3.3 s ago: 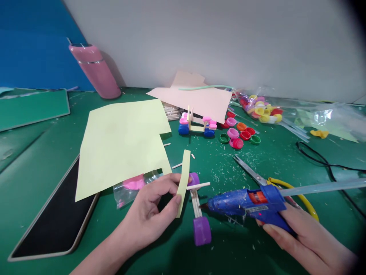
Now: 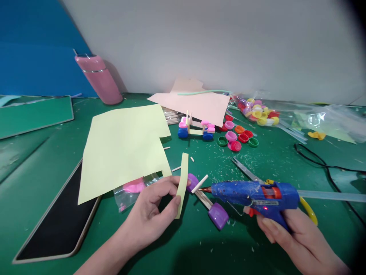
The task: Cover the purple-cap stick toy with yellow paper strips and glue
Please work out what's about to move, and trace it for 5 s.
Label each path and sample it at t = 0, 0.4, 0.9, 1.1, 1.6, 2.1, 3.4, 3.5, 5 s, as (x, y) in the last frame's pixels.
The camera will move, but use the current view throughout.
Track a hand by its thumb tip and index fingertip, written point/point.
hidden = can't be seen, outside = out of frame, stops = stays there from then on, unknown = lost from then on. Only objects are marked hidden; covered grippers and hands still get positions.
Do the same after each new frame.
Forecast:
blue hot glue gun: (260, 198) (254, 195) (251, 195) (259, 196) (254, 194) (256, 195) (253, 193) (252, 193) hidden
right hand: (263, 222)/(261, 227) (258, 220)/(250, 211) (258, 219)/(250, 210) (264, 221)/(256, 215) (260, 218)/(254, 211) stops

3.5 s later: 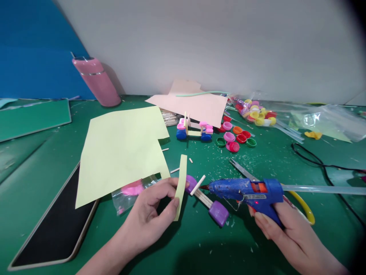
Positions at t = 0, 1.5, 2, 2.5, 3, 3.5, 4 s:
blue hot glue gun: (251, 193) hidden (289, 173) stops
yellow paper strip: (181, 186) (182, 188) (182, 188) (178, 186) (218, 223) (203, 201) (201, 198)
purple-cap stick toy: (204, 199) (207, 200) (206, 200) (201, 212) stops
left hand: (180, 198)/(181, 210) (180, 199)/(182, 211) (180, 199)/(181, 212) (177, 198)/(179, 211) (215, 239)/(216, 262) (201, 208)/(197, 225) (201, 203)/(197, 217)

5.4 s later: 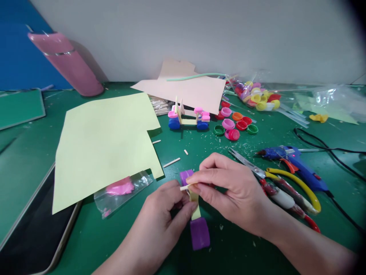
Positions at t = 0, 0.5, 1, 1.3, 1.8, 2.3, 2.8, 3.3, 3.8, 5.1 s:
left hand: (196, 200)/(195, 215) (191, 215)/(184, 220) (196, 236)/(202, 216) (197, 234)/(203, 219) (198, 236)/(198, 218) (199, 238)/(198, 222) (201, 238)/(198, 221) (201, 241)/(199, 222) (202, 243)/(198, 224) (204, 242)/(201, 220)
right hand: (194, 188)/(183, 184) (195, 188)/(186, 186) (194, 188)/(187, 189) (195, 188)/(188, 190) (205, 198)/(199, 154) (213, 239)/(202, 235) (212, 239)/(203, 233) (210, 238)/(200, 228) (210, 239)/(202, 226) (210, 241)/(197, 225)

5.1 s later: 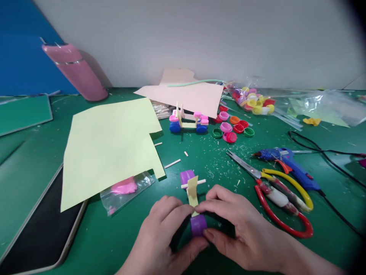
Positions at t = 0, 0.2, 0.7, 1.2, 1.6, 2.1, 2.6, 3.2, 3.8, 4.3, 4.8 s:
left hand: (203, 236)/(201, 216) (203, 237)/(199, 219) (201, 239)/(198, 219) (203, 239)/(199, 217) (204, 238)/(198, 217) (202, 237)/(200, 215) (180, 217)/(201, 196) (177, 215)/(198, 195) (176, 210)/(197, 188) (175, 212)/(195, 190) (178, 213)/(198, 199)

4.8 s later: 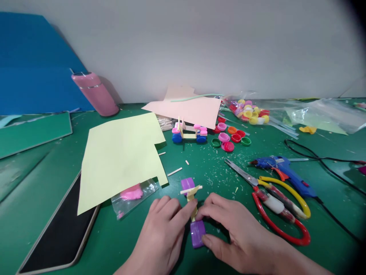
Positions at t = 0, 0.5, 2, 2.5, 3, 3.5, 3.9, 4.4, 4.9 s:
yellow paper strip: (193, 203) (193, 208) (192, 211) (193, 208) (193, 208) (194, 207) (194, 204) stops
left hand: (180, 218)/(197, 204) (181, 214)/(197, 200) (180, 215)/(197, 201) (181, 215)/(198, 198) (180, 216)/(197, 199) (180, 215)/(197, 197) (178, 212)/(195, 202) (189, 197)/(183, 188) (189, 192)/(192, 185)
right hand: (207, 240)/(196, 226) (211, 204)/(204, 187) (195, 189)/(186, 187) (197, 188)/(190, 189) (192, 194)/(187, 181) (204, 193)/(200, 184) (202, 224)/(204, 216) (202, 225)/(204, 211) (202, 224)/(203, 212)

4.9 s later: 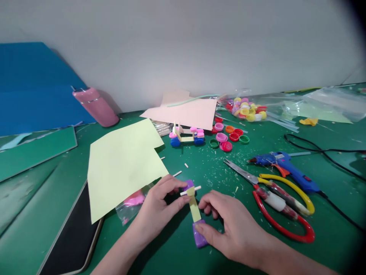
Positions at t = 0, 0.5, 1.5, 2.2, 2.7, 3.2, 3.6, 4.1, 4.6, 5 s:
left hand: (188, 195)/(191, 187) (183, 195)/(191, 192) (189, 201)/(193, 186) (190, 197)/(193, 185) (189, 197)/(193, 183) (176, 200)/(179, 182) (207, 256)/(198, 206) (203, 240)/(202, 220) (202, 238)/(203, 203) (203, 239)/(205, 211)
right hand: (202, 226)/(203, 214) (201, 228)/(201, 216) (200, 227)/(201, 215) (204, 233)/(191, 218) (205, 230)/(193, 209) (203, 235)/(198, 213) (205, 216)/(190, 202) (204, 218)/(189, 210) (206, 220)/(208, 234) (207, 212)/(195, 204)

